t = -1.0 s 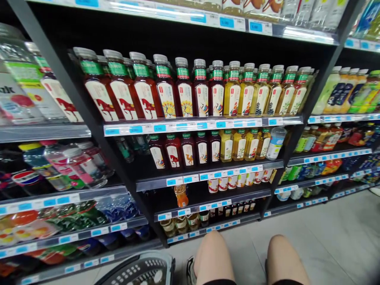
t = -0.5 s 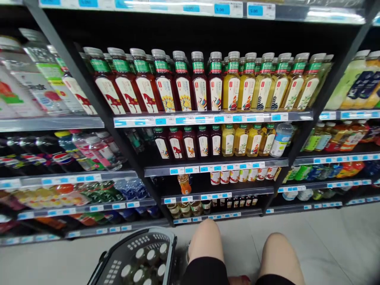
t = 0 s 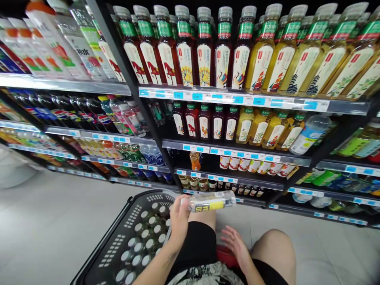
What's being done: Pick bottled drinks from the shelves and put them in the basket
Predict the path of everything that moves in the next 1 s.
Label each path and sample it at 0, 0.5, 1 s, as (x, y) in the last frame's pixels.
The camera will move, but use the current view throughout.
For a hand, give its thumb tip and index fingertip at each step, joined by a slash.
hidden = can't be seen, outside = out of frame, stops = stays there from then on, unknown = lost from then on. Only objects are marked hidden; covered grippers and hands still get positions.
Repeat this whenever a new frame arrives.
clear soda bottle with yellow and blue label: (208, 203) (227, 233) (227, 229)
left hand: (192, 195)/(195, 198) (223, 206)/(221, 213) (214, 203)/(216, 203)
right hand: (235, 229)/(227, 226) (240, 246)/(227, 250) (237, 232)/(226, 247)

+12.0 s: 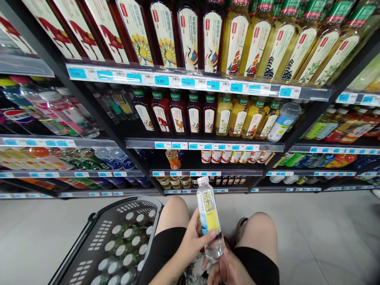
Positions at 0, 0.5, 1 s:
left hand: (214, 231)/(208, 204) (219, 238)/(214, 209) (221, 249)/(217, 212)

